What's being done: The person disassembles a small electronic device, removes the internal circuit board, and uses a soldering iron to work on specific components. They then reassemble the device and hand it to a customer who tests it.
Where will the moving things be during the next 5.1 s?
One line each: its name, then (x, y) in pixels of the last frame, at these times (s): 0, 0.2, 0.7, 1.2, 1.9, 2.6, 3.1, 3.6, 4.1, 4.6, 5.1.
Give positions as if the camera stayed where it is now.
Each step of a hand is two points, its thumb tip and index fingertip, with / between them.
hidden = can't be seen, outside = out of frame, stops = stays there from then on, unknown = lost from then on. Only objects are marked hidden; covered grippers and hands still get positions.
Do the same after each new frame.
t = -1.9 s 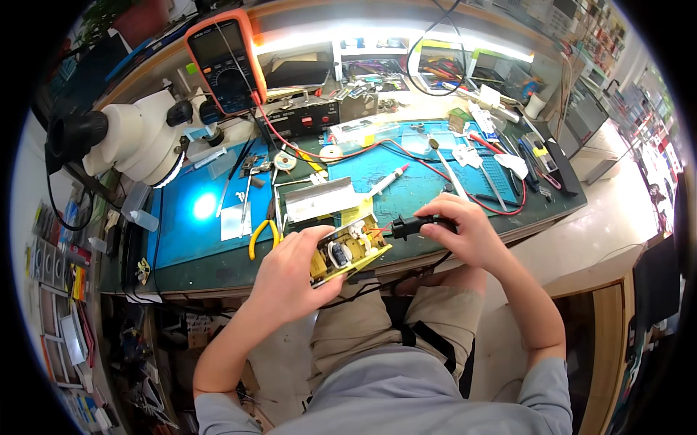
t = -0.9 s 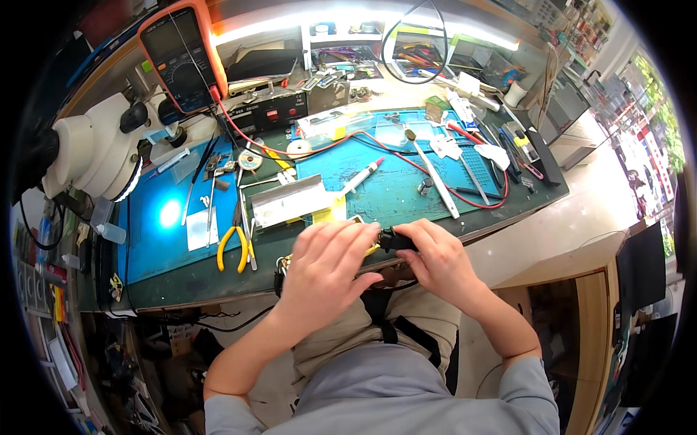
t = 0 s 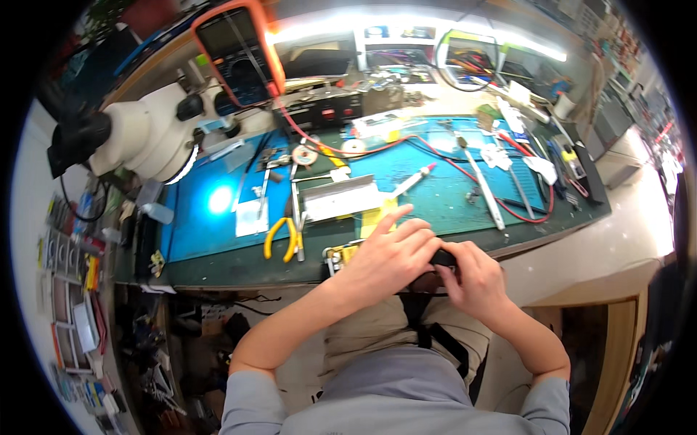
power supply circuit board: (346, 258) (346, 259) (343, 257) (337, 256) (334, 255) (334, 254) (342, 251) (350, 249) (355, 251) (373, 257) (373, 257)
black power cord with plug: (444, 259) (441, 260) (441, 264) (446, 267) (446, 268) (446, 270) (445, 265) (444, 266) (464, 283) (368, 338) (306, 321)
left hand: (425, 270)/(438, 242) (427, 275)/(437, 244) (424, 274)/(434, 249) (422, 272)/(435, 251) (417, 270)/(430, 251) (417, 270)/(430, 249) (427, 270)/(436, 249) (429, 272)/(437, 251) (426, 273)/(441, 239) (369, 378)/(376, 354) (301, 334)/(300, 327)
right hand: (442, 269)/(446, 245) (440, 271)/(442, 246) (437, 270)/(441, 249) (435, 273)/(439, 251) (436, 273)/(441, 251) (431, 271)/(436, 254) (439, 268)/(441, 247) (445, 268)/(447, 253) (451, 286)/(451, 272) (362, 353)/(355, 325) (375, 342)/(363, 323)

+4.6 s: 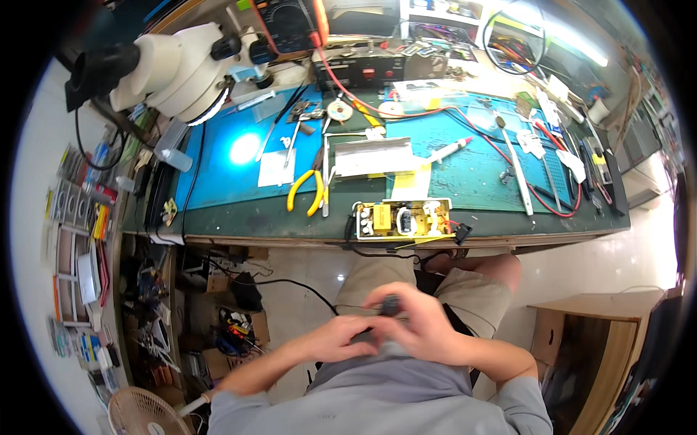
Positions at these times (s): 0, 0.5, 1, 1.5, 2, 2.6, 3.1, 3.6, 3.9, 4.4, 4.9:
power supply circuit board: (404, 220) (404, 220) (404, 220) (404, 220) (404, 220) (412, 229) (412, 231) (412, 230) (411, 229) (412, 229) (419, 225)
black power cord with plug: (389, 306) (318, 284) (319, 240) (319, 240) (319, 240) hidden hidden hidden hidden hidden hidden
thin metal spatula tool: (291, 147) (291, 147) (295, 135) (281, 132) (458, 302) (461, 287) (449, 291) (458, 281) (463, 268) stops
left hand: (377, 351)/(387, 326) (309, 297)/(309, 290) (297, 157)/(284, 157) (275, 152)/(262, 154) (395, 300)/(401, 289) (403, 258)/(401, 199) (403, 257)/(398, 200) (404, 258)/(397, 199) (403, 256)/(399, 204) (396, 252)/(405, 216) (405, 249)/(411, 211)
right hand: (376, 322)/(374, 291) (394, 311)/(385, 288) (408, 308)/(401, 288) (423, 307)/(418, 290) (406, 310)/(402, 274) (435, 268)/(439, 243) (426, 271)/(433, 242) (434, 265)/(438, 241) stops

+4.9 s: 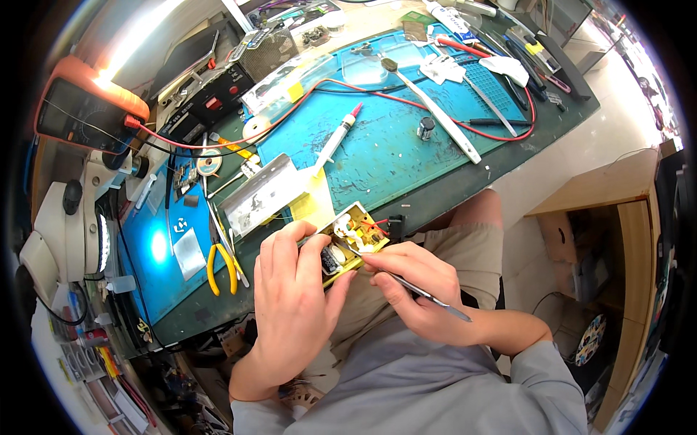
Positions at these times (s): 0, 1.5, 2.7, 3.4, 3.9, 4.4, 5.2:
power supply circuit board: (343, 246) (345, 245) (252, 275) (264, 286) (265, 291) (273, 283) (345, 232)
thin metal spatula tool: (414, 288) (446, 313) (292, 335) (304, 332) (313, 339) (320, 332) (404, 221)
left hand: (342, 277)/(324, 239) (325, 247)/(319, 243) (219, 254)/(248, 242) (235, 263)/(261, 248) (231, 268)/(257, 255) (246, 264)/(243, 249) (284, 280)/(281, 284)
right hand: (379, 280)/(369, 257) (428, 312)/(419, 298) (300, 328)/(294, 267) (311, 317)/(302, 271) (312, 320)/(302, 273) (317, 312)/(311, 266) (395, 250)/(362, 253)

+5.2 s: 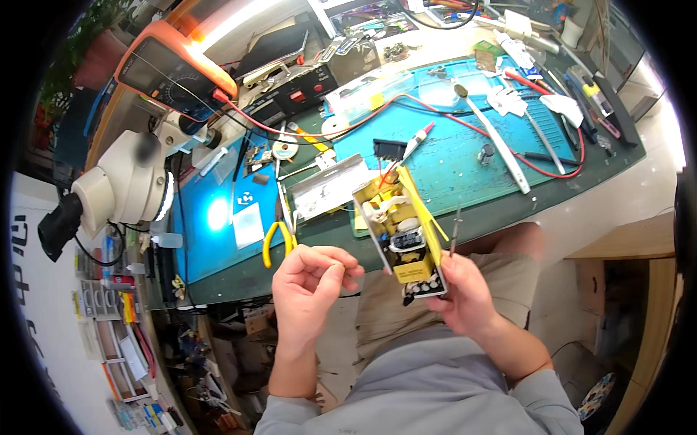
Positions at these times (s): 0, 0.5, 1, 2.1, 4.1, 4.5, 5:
power supply circuit board: (401, 234) (404, 255) (383, 259) (435, 209) stops
thin metal spatula tool: (454, 234) (457, 242) hidden hidden (530, 117) stops
left hand: (338, 264)/(335, 267) (357, 273)/(352, 268) (351, 292)/(342, 290) (326, 276)/(322, 279) (374, 275)/(363, 243) (373, 271)/(379, 262) (386, 274)/(384, 273)
right hand: (442, 258)/(412, 256) (442, 272)/(408, 266) (410, 301)/(415, 251) (461, 249)/(461, 206) (386, 270)/(389, 265) (402, 260)/(404, 258) (413, 276)/(412, 269)

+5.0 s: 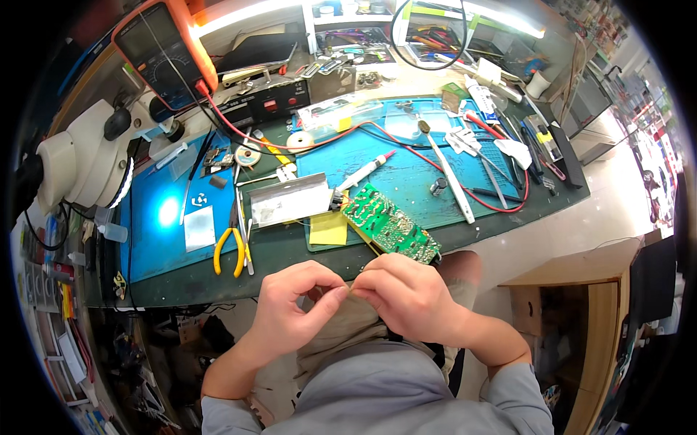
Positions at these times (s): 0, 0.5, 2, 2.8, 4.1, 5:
blue and yellow soldering iron: hidden hidden hidden (596, 87) (484, 251) (505, 258)
left hand: (339, 288)/(337, 286) (338, 253)/(339, 224) (402, 255)/(395, 197) (389, 261)/(367, 201) (386, 268)/(363, 202) (229, 228)/(231, 191)
right hand: (364, 290)/(365, 283) (403, 173)/(407, 175) outside (607, 81)/(578, 57) (464, 243)/(459, 236) (511, 249)/(500, 247)

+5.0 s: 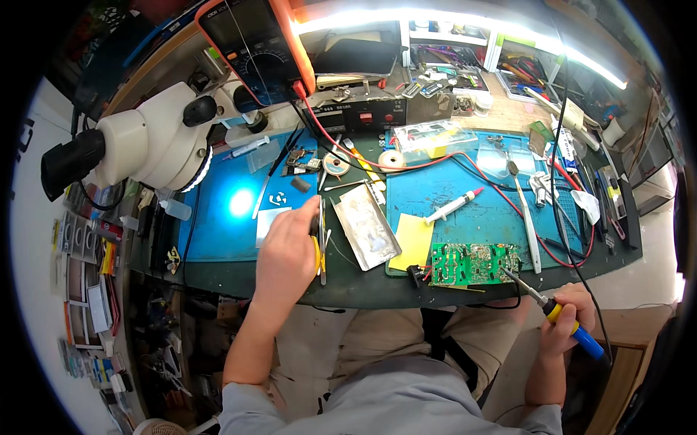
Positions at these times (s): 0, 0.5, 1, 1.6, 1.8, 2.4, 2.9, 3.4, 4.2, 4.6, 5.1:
blue and yellow soldering iron: (559, 315) (558, 306) (657, 168) outside hidden (647, 90) (551, 290) (538, 295) (544, 291) (544, 289) (549, 251)
left hand: (304, 234)/(315, 199) (278, 259)/(273, 239) (294, 259)/(288, 242) (297, 263)/(289, 242) (300, 261)/(293, 238) (314, 268)/(305, 247) (438, 299)/(427, 239) (438, 301)/(427, 245) (440, 299)/(427, 245) unknown
right hand: (566, 308)/(557, 303) (555, 297)/(552, 286) (644, 147)/(641, 130) outside outside (643, 84)/(632, 71) (542, 278)/(535, 278) (528, 284)/(523, 281) (543, 277)/(532, 280) (542, 275)/(531, 279) (534, 247)/(534, 244)

